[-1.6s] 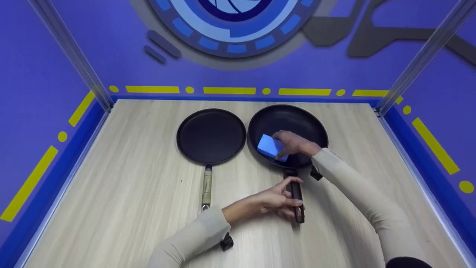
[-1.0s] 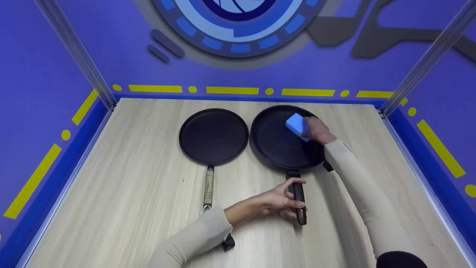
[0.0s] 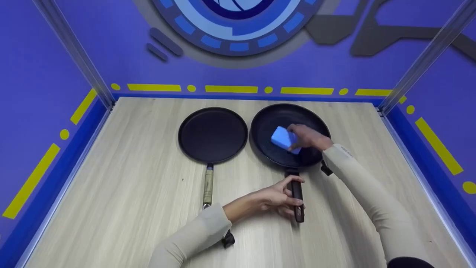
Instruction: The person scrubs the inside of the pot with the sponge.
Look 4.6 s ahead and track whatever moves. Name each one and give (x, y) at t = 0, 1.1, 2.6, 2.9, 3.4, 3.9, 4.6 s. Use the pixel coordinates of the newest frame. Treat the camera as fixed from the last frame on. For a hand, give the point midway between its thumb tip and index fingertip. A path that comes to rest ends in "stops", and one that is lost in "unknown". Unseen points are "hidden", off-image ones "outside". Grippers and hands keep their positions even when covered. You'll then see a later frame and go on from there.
blue sponge: (286, 139) (269, 143) (314, 156) (294, 158) (264, 139) (263, 129) (320, 154)
right hand: (291, 143) (275, 148) (311, 157) (295, 159) (267, 139) (264, 131) (319, 159)

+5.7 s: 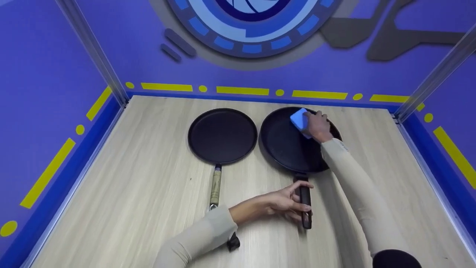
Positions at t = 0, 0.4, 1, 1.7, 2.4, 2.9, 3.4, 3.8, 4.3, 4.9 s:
blue sponge: (302, 121) (283, 123) (287, 155) (316, 139) (284, 131) (290, 156) (312, 139) (299, 125) (280, 144) (312, 138)
right hand: (305, 124) (286, 126) (288, 158) (318, 142) (286, 135) (293, 161) (316, 143) (302, 130) (283, 148) (315, 142)

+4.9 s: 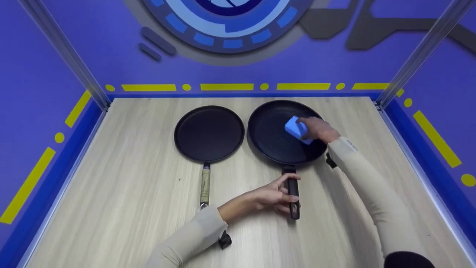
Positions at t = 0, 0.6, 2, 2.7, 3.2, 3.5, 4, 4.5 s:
blue sponge: (298, 130) (270, 135) (277, 148) (298, 138) (275, 148) (278, 149) (308, 137) (338, 133)
right hand: (301, 134) (274, 139) (281, 153) (301, 143) (278, 154) (280, 151) (314, 140) (342, 138)

